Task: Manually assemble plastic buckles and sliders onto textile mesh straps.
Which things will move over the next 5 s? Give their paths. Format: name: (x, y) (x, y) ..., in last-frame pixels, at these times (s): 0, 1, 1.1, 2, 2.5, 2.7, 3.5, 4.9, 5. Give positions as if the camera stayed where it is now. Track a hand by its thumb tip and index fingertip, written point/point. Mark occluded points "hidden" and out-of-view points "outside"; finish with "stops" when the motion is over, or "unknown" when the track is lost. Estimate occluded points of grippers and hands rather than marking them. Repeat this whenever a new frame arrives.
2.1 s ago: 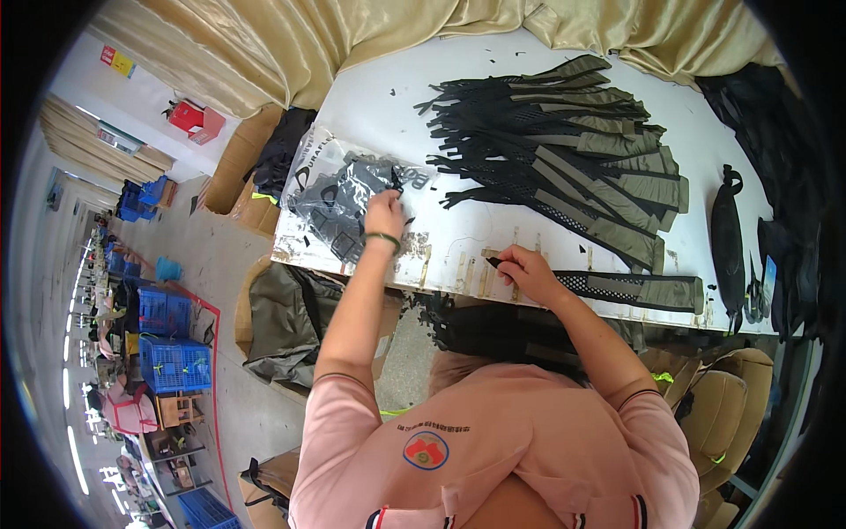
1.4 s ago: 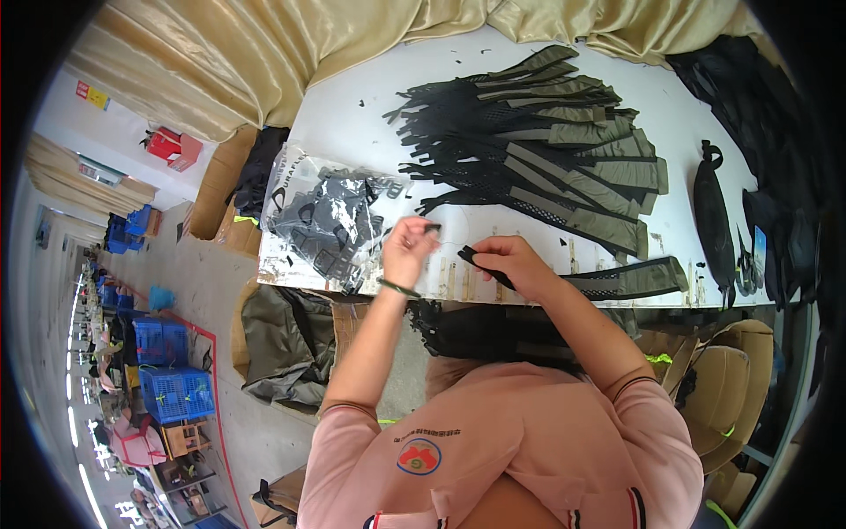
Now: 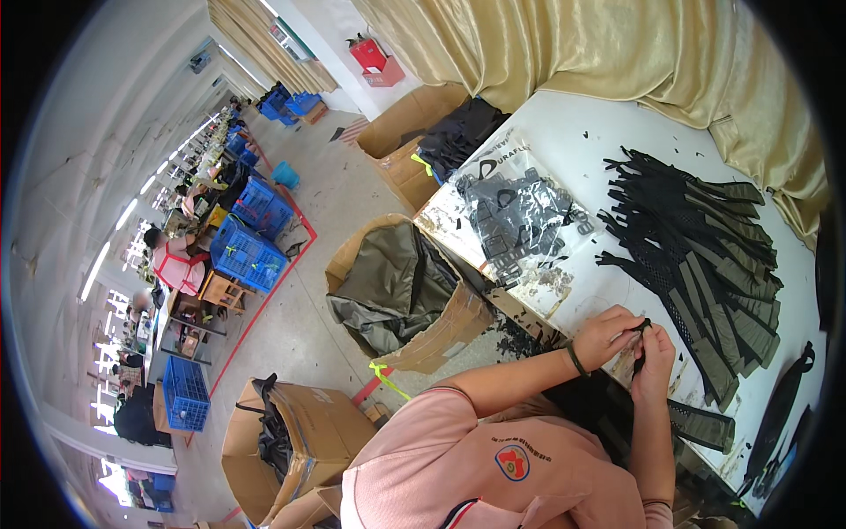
black and olive mesh strap: (677, 417) (685, 429) (685, 429) (679, 410) (681, 393) (680, 393) (687, 410) hidden hidden
black and olive mesh strap: (678, 317) (678, 317) (678, 317) (678, 317) (678, 317) (678, 317) (678, 317) (674, 383) (680, 393)
small black plastic buckle: (645, 324) (645, 327) (646, 324) (641, 334) (638, 346) (637, 347) (633, 364) hidden hidden
left hand: (630, 336)/(644, 320) (633, 334)/(647, 321) (633, 334)/(646, 320) (636, 326)/(633, 330) (631, 342)/(633, 339) (629, 347)/(633, 342) (625, 375)/(634, 359) (615, 318)/(617, 314) (621, 332)/(623, 326)
right hand: (648, 329)/(642, 332) (650, 330)/(645, 332) (650, 329)/(646, 332) (643, 356)/(641, 346) (627, 360)/(644, 354) (625, 362)/(642, 356) (643, 349)/(641, 348) (700, 420)/(701, 409) (646, 362)/(651, 347)

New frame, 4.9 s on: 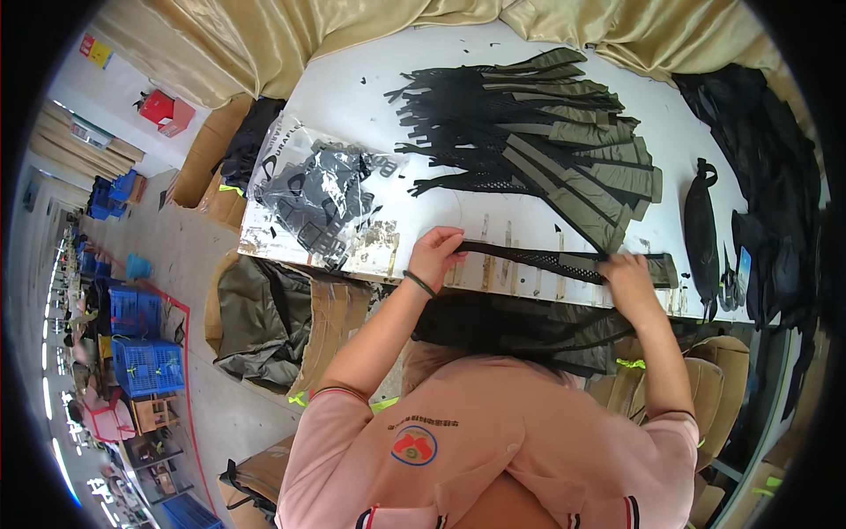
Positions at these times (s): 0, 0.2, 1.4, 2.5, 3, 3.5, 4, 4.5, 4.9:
black and olive mesh strap: (562, 263) (573, 269) (575, 271) (586, 276) (578, 274) (591, 282) (571, 272) (576, 273) (587, 281)
small black plastic buckle: hidden hidden hidden (475, 236) (470, 245) (488, 247) (485, 251) (497, 251) (494, 283)
left hand: (459, 237)/(460, 233) (471, 247)/(471, 240) (299, 226)/(289, 227) (466, 227)/(472, 232) (461, 237)/(468, 244) (486, 236)/(485, 242) (480, 248)/(478, 245) (498, 264)/(492, 254) (491, 299)/(490, 285)
right hand: (612, 283)/(606, 273) (512, 262)/(509, 246) (470, 264)/(469, 260) (487, 244)/(483, 243) (484, 254)/(482, 248) (499, 256)/(495, 245) (487, 264)/(497, 249) (499, 252)/(508, 245) (507, 248)/(505, 248)

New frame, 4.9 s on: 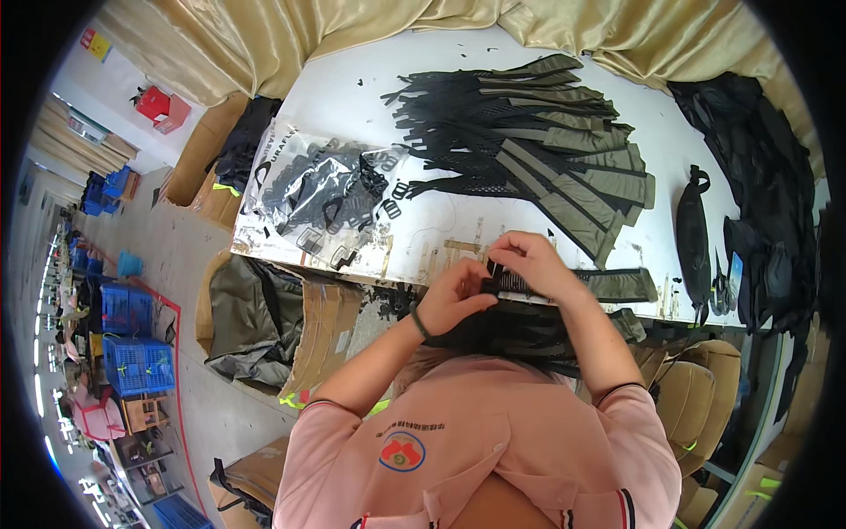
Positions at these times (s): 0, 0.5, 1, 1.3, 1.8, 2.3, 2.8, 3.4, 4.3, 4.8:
black and olive mesh strap: hidden (534, 185) (550, 261) (583, 283) (567, 284) (581, 297) (576, 296) (570, 294) (569, 293) (576, 293)
small black plastic buckle: (391, 208) (391, 208) (391, 208) (391, 208) (394, 205) (455, 242) (467, 249) (473, 247) (476, 247) (478, 254)
left hand: (486, 301)/(484, 286) (467, 286)/(470, 280) (454, 213)/(453, 213) (471, 243)/(467, 242) (406, 217)/(399, 205) (459, 241)/(458, 231) (465, 258)/(465, 245) (469, 262)/(466, 250) (465, 261)/(467, 252) (461, 262)/(464, 257)
right hand: (502, 250)/(500, 250) (568, 223)/(575, 212) (632, 303)/(631, 291) (515, 256)/(512, 230) (471, 257)/(471, 256) (472, 252)/(469, 255) (480, 253)/(475, 257) (480, 251)/(474, 252) (481, 253)/(476, 254) (485, 260)/(481, 254)

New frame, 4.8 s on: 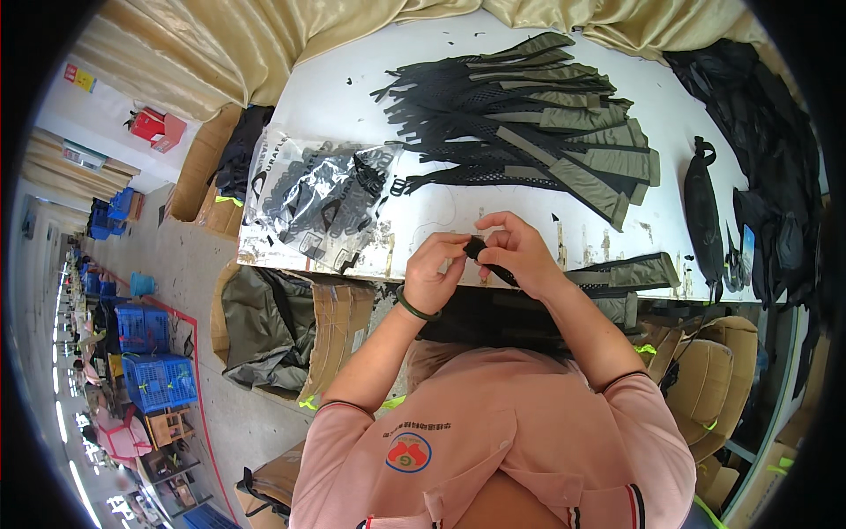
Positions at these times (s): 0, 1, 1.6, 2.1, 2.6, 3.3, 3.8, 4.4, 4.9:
black and olive mesh strap: (582, 279) (567, 257) (570, 261) (531, 309) hidden hidden hidden hidden hidden
black and olive mesh strap: (522, 145) (522, 145) (522, 145) (522, 146) (511, 234) (574, 260) (597, 276) (567, 274) (572, 271)
small black plastic buckle: (475, 247) (483, 249) (485, 262) (413, 303) hidden hidden hidden hidden hidden
small black plastic buckle: (398, 186) (398, 186) (398, 186) (398, 186) (398, 186) (398, 186) (410, 176) (456, 244) (462, 245)
left hand: (461, 255)/(463, 251) (476, 248)/(471, 245) (487, 273)/(484, 258) (429, 311)/(425, 303) (476, 202)/(489, 209) (449, 217)/(445, 214) (421, 182)/(414, 180) (450, 234)/(459, 237) (455, 230)/(466, 239)
right hand: (485, 252)/(481, 246) (483, 270)/(493, 248) (496, 246)/(491, 245) (567, 191)/(570, 175) (573, 264)/(561, 260) (479, 246)/(477, 238) (491, 236)/(491, 237) (482, 247)/(476, 248) (483, 249)/(474, 248)

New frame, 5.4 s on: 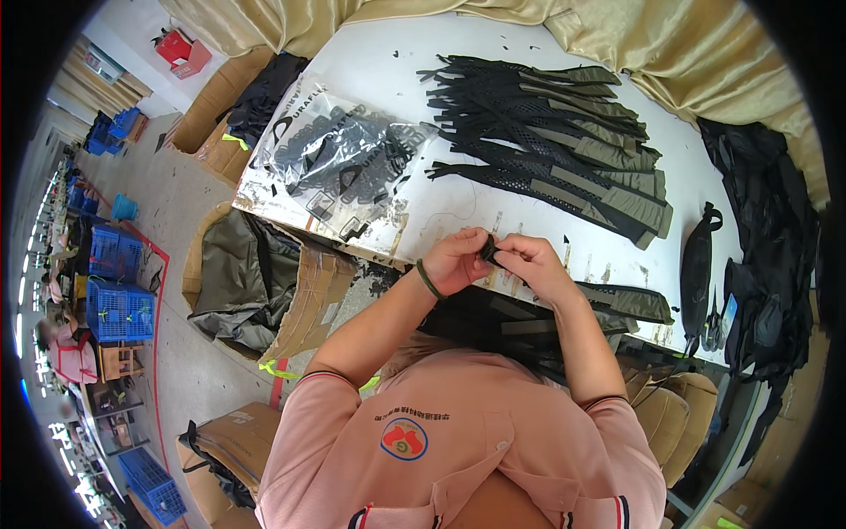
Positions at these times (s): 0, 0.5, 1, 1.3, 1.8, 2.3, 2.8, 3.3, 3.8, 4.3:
black and olive mesh strap: (588, 294) (591, 286) (592, 288) (591, 290) (590, 277) (586, 269) (591, 273) (549, 304) (557, 300) hidden
bunch of mesh straps: hidden hidden hidden hidden hidden hidden (562, 193) (565, 186) (546, 222) (545, 240)
small black plastic buckle: (488, 247) (493, 251) (494, 255) (497, 260) (502, 251) (511, 249) (513, 266) hidden hidden hidden
left hand: (482, 232)/(488, 242) (486, 238)/(492, 246) (490, 240)/(490, 246) (491, 243)/(492, 249) (499, 243)/(502, 246) (501, 252)/(499, 247) (507, 277)/(512, 259) (438, 288)/(436, 282) (485, 344)/(505, 314) (488, 343)/(499, 328)
right hand: (500, 258)/(493, 258) (506, 260)/(500, 256) (508, 267)/(509, 263) (506, 269)/(508, 259) (513, 265)/(511, 257) (503, 263)/(518, 254) (523, 253)/(520, 246) (565, 209)/(576, 182) (558, 237)/(574, 206) (542, 215)/(552, 202)

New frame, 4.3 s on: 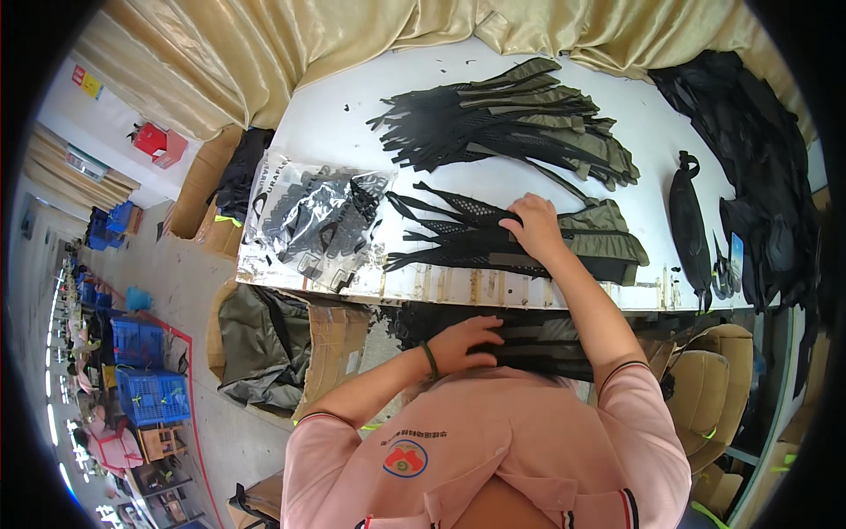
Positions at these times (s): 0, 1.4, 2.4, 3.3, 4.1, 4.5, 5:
black and olive mesh strap: hidden (529, 252) (562, 271) (559, 275) (558, 268) (558, 268) (571, 279)
bunch of mesh straps: (518, 243) (517, 216) stops
small black plastic buckle: hidden hidden (393, 226) (454, 274) (464, 268) (473, 270) (470, 299)
left hand: (489, 354)/(498, 338) (434, 274)/(431, 271) (391, 234)/(386, 229) (450, 276)/(455, 264) (456, 263)/(454, 265) (474, 285)/(468, 269) (469, 319)/(468, 298)
right hand: (509, 221)/(516, 205) (543, 249)/(557, 237) (459, 264)/(458, 263) (466, 285)/(462, 280) (471, 283)/(473, 269) (474, 275)/(483, 263) (489, 267)/(490, 268)

